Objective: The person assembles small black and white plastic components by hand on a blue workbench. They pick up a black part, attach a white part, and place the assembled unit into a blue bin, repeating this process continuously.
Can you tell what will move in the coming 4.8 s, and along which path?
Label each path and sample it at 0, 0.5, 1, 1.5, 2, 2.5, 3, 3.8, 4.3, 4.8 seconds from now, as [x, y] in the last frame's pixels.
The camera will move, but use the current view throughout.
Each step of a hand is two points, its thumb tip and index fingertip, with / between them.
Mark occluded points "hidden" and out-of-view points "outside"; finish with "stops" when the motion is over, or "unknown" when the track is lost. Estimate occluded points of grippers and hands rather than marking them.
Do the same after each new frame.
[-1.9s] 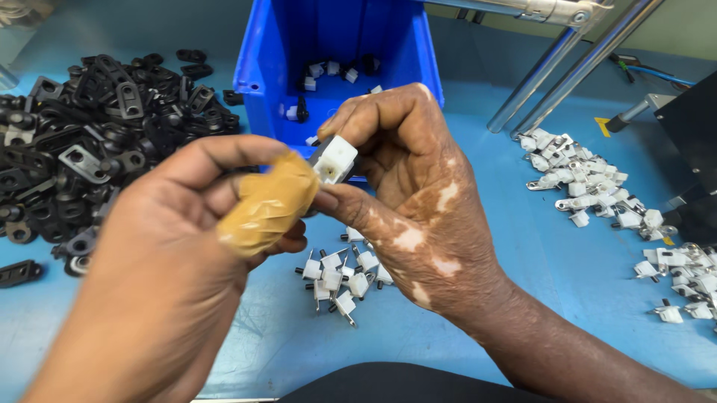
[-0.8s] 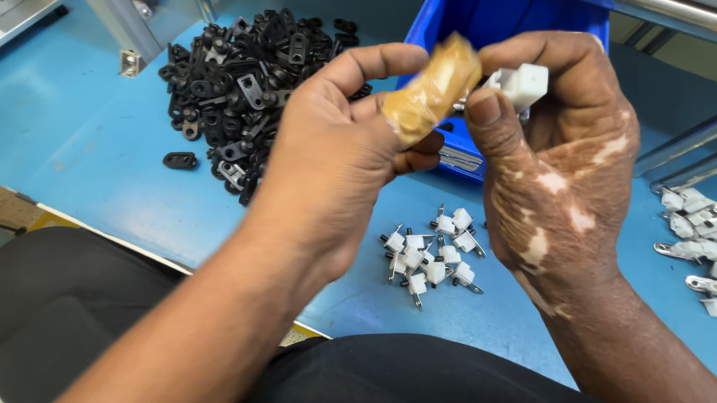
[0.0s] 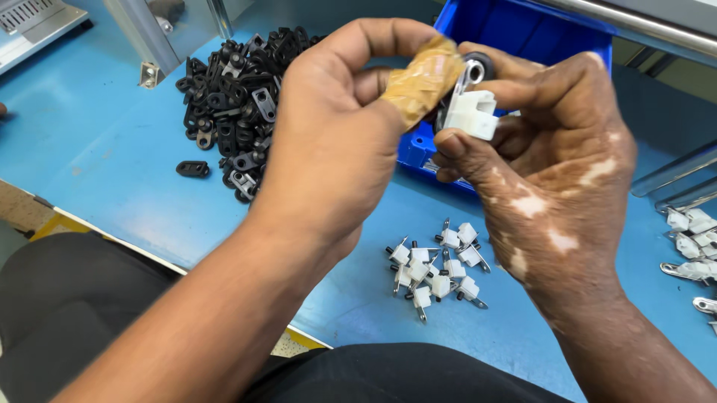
white plastic block with metal tab: [472, 114] [472, 136] [455, 169] [470, 136] hidden hidden hidden hidden hidden hidden
black oval plastic link: [468, 74] [476, 105] [450, 144] hidden hidden hidden hidden hidden hidden hidden
white plastic block with metal tab: [506, 248] [506, 248] [506, 248] [506, 248] [498, 251] [463, 246] [459, 260] [406, 182] [411, 158] [418, 136]
black oval plastic link: hidden hidden hidden hidden [335, 216] [331, 237] [342, 212] [384, 174] [409, 189] [407, 149]
left hand: [427, 93]/[434, 42] [414, 152]/[422, 101] [416, 151]/[433, 115] [355, 227]/[371, 204] [337, 232]/[337, 210] [328, 234]/[332, 216] [330, 232]/[340, 211] [364, 198]/[389, 191] [381, 193]/[402, 151] [384, 162]/[391, 110]
right hand: [438, 134]/[499, 94] [427, 160]/[498, 115] [426, 194]/[479, 149] [533, 144]/[559, 102] [475, 250]/[491, 225] [452, 260]/[461, 239] [450, 269]/[452, 251] [411, 194]/[412, 162] [409, 172]/[410, 150] [423, 163]/[430, 120]

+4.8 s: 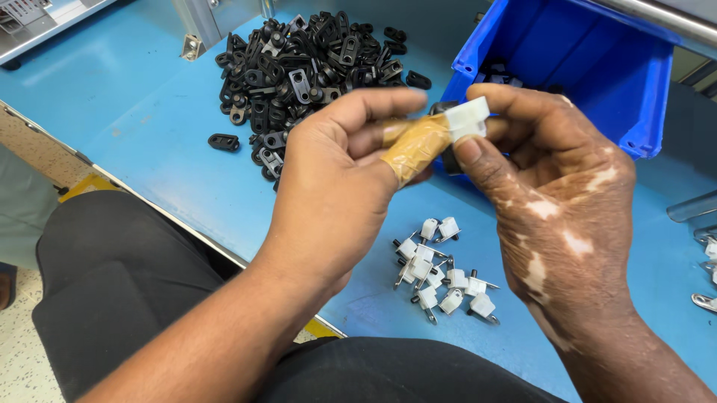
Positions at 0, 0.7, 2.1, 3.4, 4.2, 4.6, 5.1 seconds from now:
white plastic block with metal tab: [467, 119] [493, 109] hidden hidden [451, 108] [465, 124] hidden
black oval plastic link: [447, 137] [464, 152] hidden [104, 65] [472, 66] [463, 105] hidden
left hand: [421, 147]/[434, 96] [452, 144]/[479, 89] [284, 91]/[268, 24] [63, 74]/outside [415, 97]/[425, 43] [423, 156]/[438, 122] [383, 181]/[376, 153]
right hand: [462, 152]/[475, 109] [468, 135]/[514, 91] [293, 73]/[348, 7] [137, 159]/[122, 59] [410, 131]/[508, 84] [446, 164]/[487, 112] [465, 225]/[463, 205]

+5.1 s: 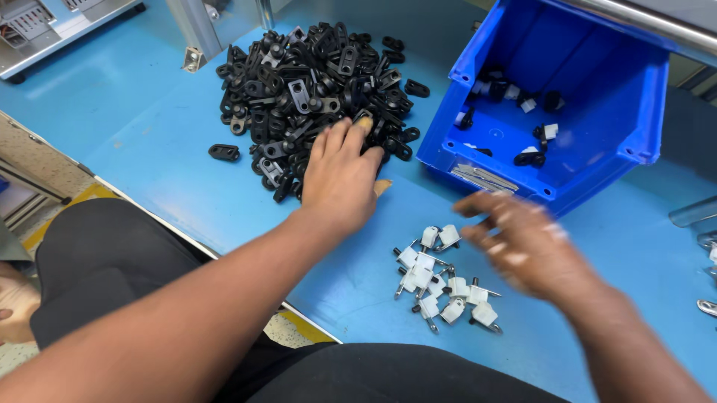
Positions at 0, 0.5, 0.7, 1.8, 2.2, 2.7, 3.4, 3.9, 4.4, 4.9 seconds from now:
white plastic block with metal tab: [449, 235] [472, 237] [486, 215] [346, 133] [469, 138] [636, 200] [539, 118] [537, 89] [533, 93] [513, 87]
black oval plastic link: hidden [378, 209] [371, 233] [342, 138] [445, 168] [583, 218] [498, 134] [479, 113] [480, 83] [493, 57]
left hand: [384, 188]/[376, 161] [365, 216]/[373, 198] [363, 231]/[371, 212] [325, 128]/[348, 150] [421, 152]/[446, 122] [564, 193]/[581, 171] [466, 135]/[486, 104] [464, 79]/[482, 49] [456, 66]/[470, 22] [454, 80]/[469, 28]
right hand: [465, 231]/[463, 212] [456, 250]/[466, 234] [474, 226]/[477, 215] [346, 159]/[360, 128] [460, 154]/[471, 135] [607, 223]/[654, 181] [501, 134]/[575, 117] [492, 98]/[560, 80] [490, 89]/[511, 99] [471, 94]/[510, 66]

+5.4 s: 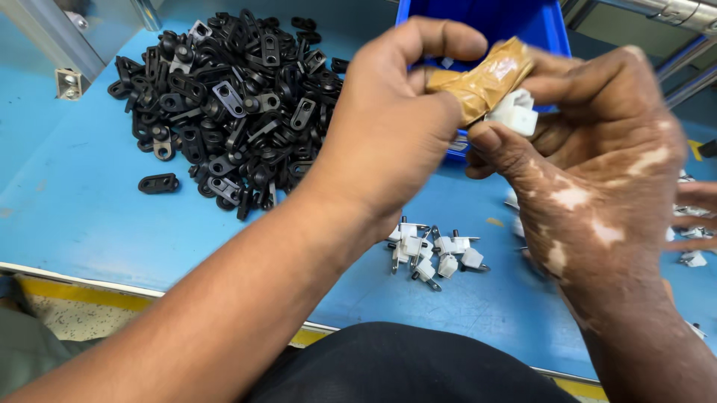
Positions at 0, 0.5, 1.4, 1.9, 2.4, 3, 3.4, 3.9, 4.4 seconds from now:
white plastic block with metal tab: [512, 114] [536, 127] hidden hidden hidden hidden hidden hidden hidden
black oval plastic link: [507, 63] [530, 104] hidden hidden hidden hidden hidden hidden hidden
white plastic block with metal tab: hidden hidden [393, 202] [452, 176] [474, 162] [499, 107] [482, 109] [509, 120] [503, 117]
black oval plastic link: hidden hidden [354, 186] [426, 183] [449, 150] [474, 108] [462, 136] [474, 148] [464, 136]
left hand: [493, 73]/[498, 32] [479, 119]/[498, 70] [343, 204]/[355, 180] [420, 162]/[426, 170] [435, 133]/[447, 159] [498, 126]/[499, 71] [436, 129]/[448, 99] [479, 115]/[496, 87] [439, 123]/[459, 85]
right hand: [486, 124]/[541, 91] [485, 158]/[570, 115] [400, 212]/[385, 190] [453, 185]/[457, 165] [486, 174]/[493, 141] [499, 123]/[502, 95] [480, 127]/[505, 78] [490, 135]/[531, 101] [481, 129]/[533, 95]

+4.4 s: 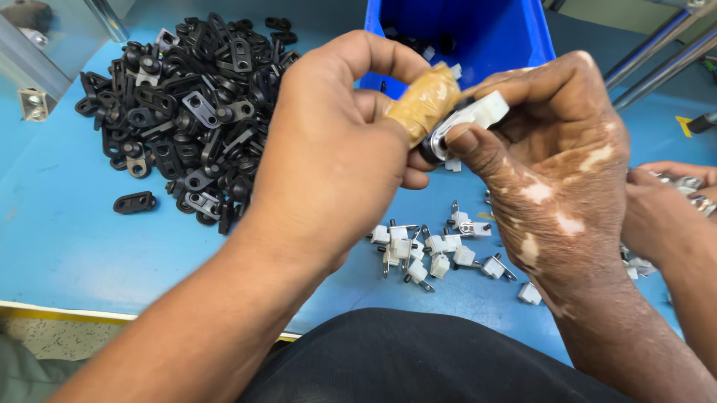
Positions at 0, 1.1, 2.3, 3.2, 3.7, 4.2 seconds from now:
white plastic block with metal tab: [479, 114] [462, 64] [438, 108] [437, 171] hidden hidden
black oval plastic link: [437, 140] [404, 59] [431, 91] [415, 168] hidden hidden
white plastic block with metal tab: [380, 234] [380, 234] [380, 234] [380, 234] [380, 233] [428, 162]
left hand: [410, 127]/[429, 85] [378, 66]/[369, 12] [400, 113]/[405, 82] [354, 166]/[368, 147] [290, 110]/[286, 91] [332, 152]/[348, 158]
right hand: [453, 133]/[506, 92] [412, 74]/[439, 54] [407, 147]/[471, 89] [422, 188]/[433, 146] [373, 255]/[371, 224] [416, 183]/[414, 158]

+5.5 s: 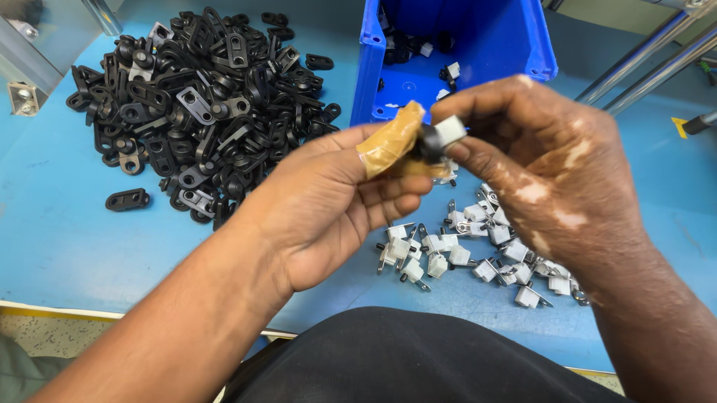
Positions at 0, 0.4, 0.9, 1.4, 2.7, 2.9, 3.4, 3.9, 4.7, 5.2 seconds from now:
white plastic block with metal tab: [449, 131] [458, 84] [497, 78] [473, 69] [581, 154] [564, 135] [491, 142] [485, 98] hidden hidden
black oval plastic link: [429, 143] [432, 108] [458, 98] [423, 98] [614, 121] [580, 105] [488, 121] [472, 83] hidden hidden
white plastic block with metal tab: [397, 233] [397, 233] [397, 233] [397, 233] [397, 233] [397, 233] [397, 233] [397, 233] [408, 237] [450, 150]
black oval plastic link: hidden hidden hidden hidden hidden hidden hidden hidden [370, 202] [424, 175]
left hand: [395, 132]/[415, 141] [419, 121]/[423, 67] [450, 68]/[451, 45] [401, 78]/[402, 49] [538, 128]/[556, 85] [504, 137]/[515, 88] [449, 131]/[460, 95] [341, 206]/[328, 183] [358, 189]/[372, 184] [397, 148]/[420, 165]
right hand: [451, 152]/[445, 116] [448, 120]/[463, 79] [471, 109]/[531, 63] [427, 89]/[511, 55] [559, 186]/[640, 148] [530, 164]/[608, 136] [459, 174]/[524, 138] [501, 142]/[531, 96] [405, 248]/[409, 229] [453, 172]/[464, 134]

